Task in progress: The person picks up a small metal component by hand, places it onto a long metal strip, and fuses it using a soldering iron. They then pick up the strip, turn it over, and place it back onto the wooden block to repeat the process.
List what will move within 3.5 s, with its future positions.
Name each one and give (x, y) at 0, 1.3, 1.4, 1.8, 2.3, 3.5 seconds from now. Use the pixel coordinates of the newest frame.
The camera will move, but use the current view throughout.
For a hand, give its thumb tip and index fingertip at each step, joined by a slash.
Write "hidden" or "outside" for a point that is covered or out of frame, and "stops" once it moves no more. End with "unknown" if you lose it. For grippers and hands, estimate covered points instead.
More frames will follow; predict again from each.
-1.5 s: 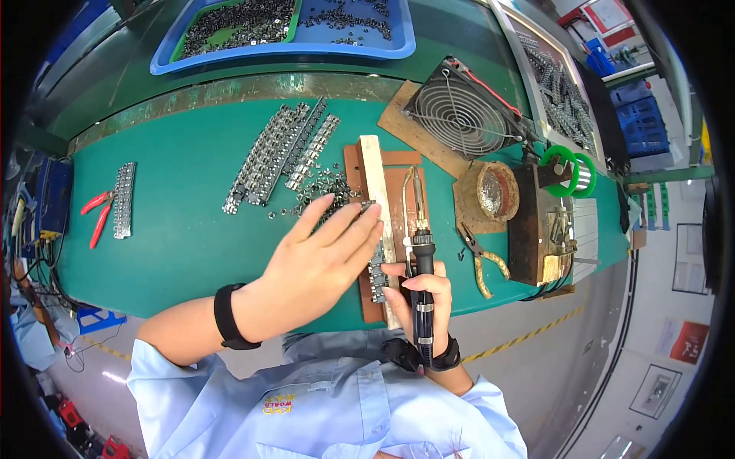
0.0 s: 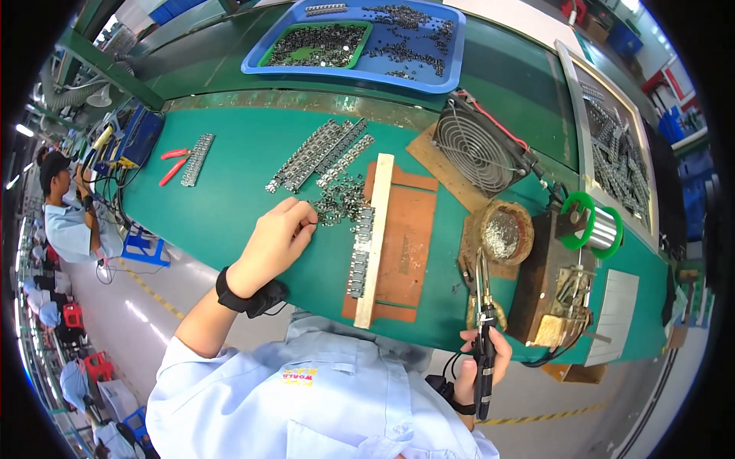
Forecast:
soldering iron with black handle: (485, 333) (445, 265) (446, 268) (444, 268) (446, 265) (414, 295)
small metal component: (315, 223) (361, 218) (361, 218) (353, 225) (353, 206) (363, 217)
left hand: (311, 229)/(307, 223) (355, 218)/(356, 216) (355, 218)/(356, 215) (351, 225)/(353, 222) (344, 211)/(345, 205) (356, 216)/(359, 214)
right hand: (466, 362)/(491, 325) (419, 303)/(461, 265) (421, 306)/(462, 267) (418, 310)/(459, 269) (422, 304)/(463, 268) (397, 329)/(424, 297)

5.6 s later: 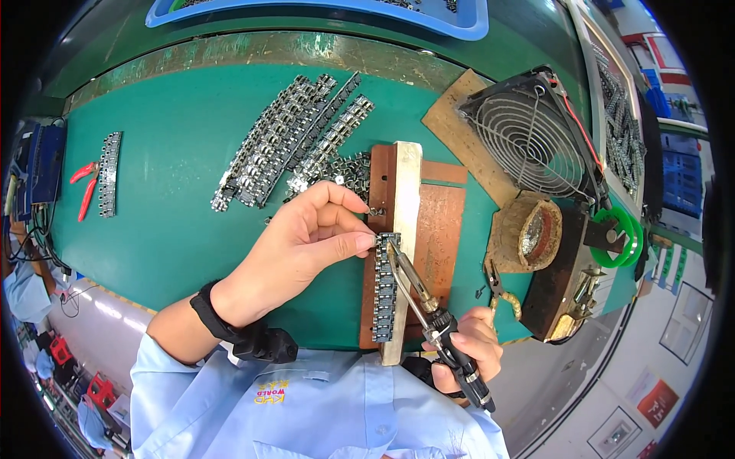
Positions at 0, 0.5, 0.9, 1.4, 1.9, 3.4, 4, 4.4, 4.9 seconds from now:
soldering iron with black handle: (440, 329) (434, 325) (434, 324) (445, 329) hidden (448, 329) (457, 325) stops
small metal component: hidden hidden hidden hidden hidden hidden (314, 223) (335, 235) (348, 246)

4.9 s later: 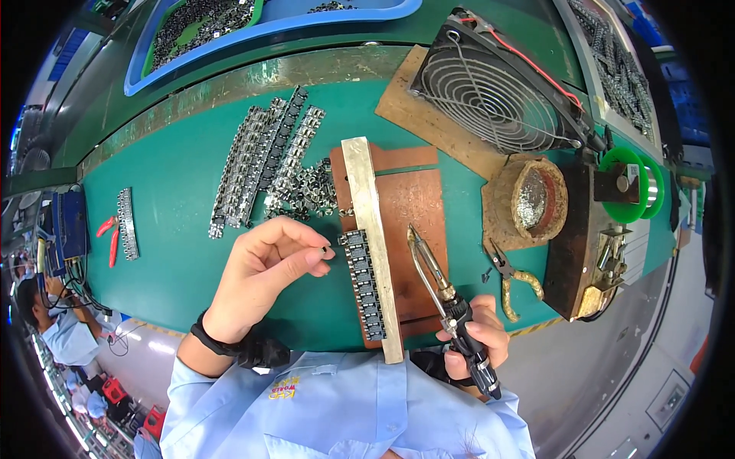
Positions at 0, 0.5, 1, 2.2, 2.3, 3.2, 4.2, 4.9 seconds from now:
soldering iron with black handle: (456, 314) (455, 314) (453, 315) (449, 328) (440, 329) (437, 326) (424, 323) (546, 295)
small metal component: (325, 250) (343, 256) (345, 255) (350, 253) stops
left hand: (319, 259)/(322, 247) (331, 258)/(328, 240) (333, 260)/(325, 229) (342, 257)/(331, 233) (342, 256)/(330, 232) (341, 255)/(330, 231) (343, 255)/(331, 225) (343, 254)/(333, 226)
right hand: (443, 357)/(472, 324) (442, 361)/(470, 325) (440, 360)/(468, 325) (438, 368)/(465, 340) (429, 369)/(452, 341) (426, 364)/(450, 337) (421, 365)/(440, 330) (534, 329)/(549, 314)

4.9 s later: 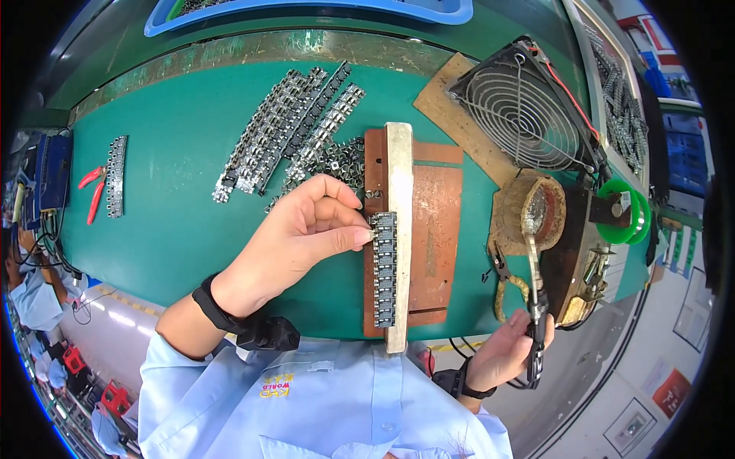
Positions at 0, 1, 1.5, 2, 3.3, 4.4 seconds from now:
soldering iron with black handle: (536, 301) (443, 319) (441, 316) (442, 319) (475, 301) (471, 300)
small metal component: hidden hidden hidden hidden (276, 209) (356, 240)
left hand: (365, 236)/(356, 207) (364, 238)/(367, 243) (364, 236)/(371, 245) unknown
right hand: (525, 330)/(538, 319) (429, 358)/(472, 333) (427, 355)/(468, 328) (427, 353)/(469, 333) (457, 338)/(489, 312) (451, 337)/(484, 312)

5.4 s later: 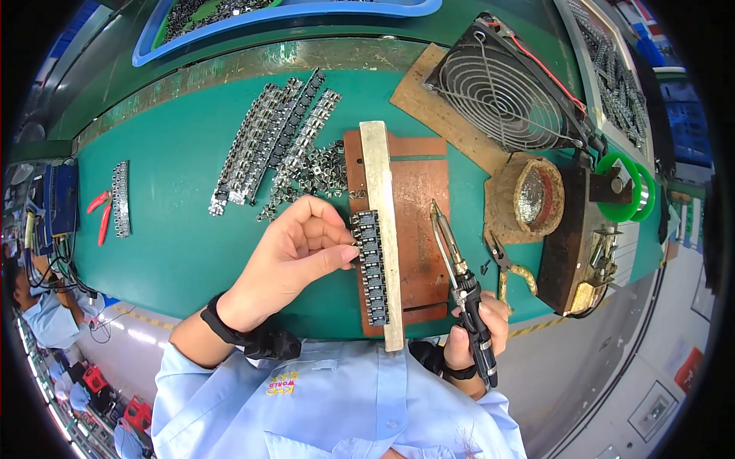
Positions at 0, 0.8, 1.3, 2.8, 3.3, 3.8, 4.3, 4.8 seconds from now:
soldering iron with black handle: (466, 294) (465, 292) (461, 307) (450, 317) (433, 321) (451, 321) (522, 298) (474, 292)
left hand: (351, 249)/(346, 238) (348, 251)/(340, 229) (350, 247)/(344, 216) (352, 247)/(347, 216) unknown
right hand: (448, 328)/(480, 307) (445, 330)/(479, 307) (445, 343)/(479, 317) (437, 357)/(466, 332) (427, 356)/(451, 333) (443, 359)/(474, 331) (502, 324)/(531, 306) (453, 322)/(486, 304)

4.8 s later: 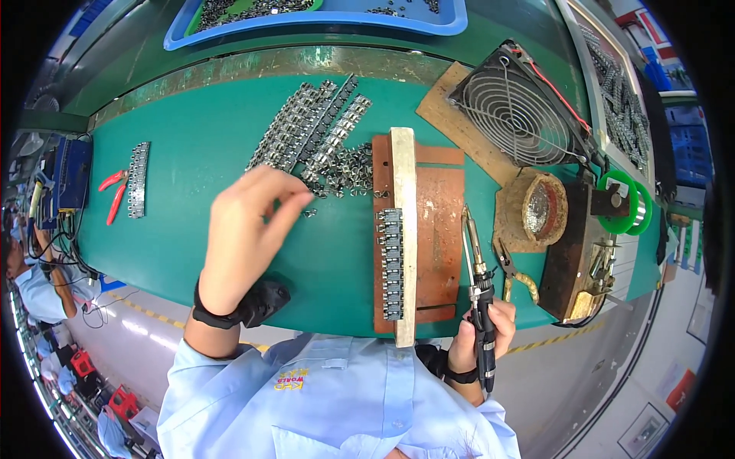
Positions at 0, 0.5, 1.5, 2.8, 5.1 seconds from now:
soldering iron with black handle: (481, 295) (480, 296) (477, 294) (475, 296) (440, 327)
small metal component: (310, 212) (349, 221) (361, 258) (381, 253) hidden
left hand: (302, 199)/(296, 194) (337, 232)/(333, 222) (354, 259)/(357, 255) (372, 255)/(365, 247) unknown
right hand: (460, 323)/(491, 306) (459, 322)/(489, 307) (452, 319)/(486, 307) (448, 320)/(483, 308) (430, 358)/(455, 340)

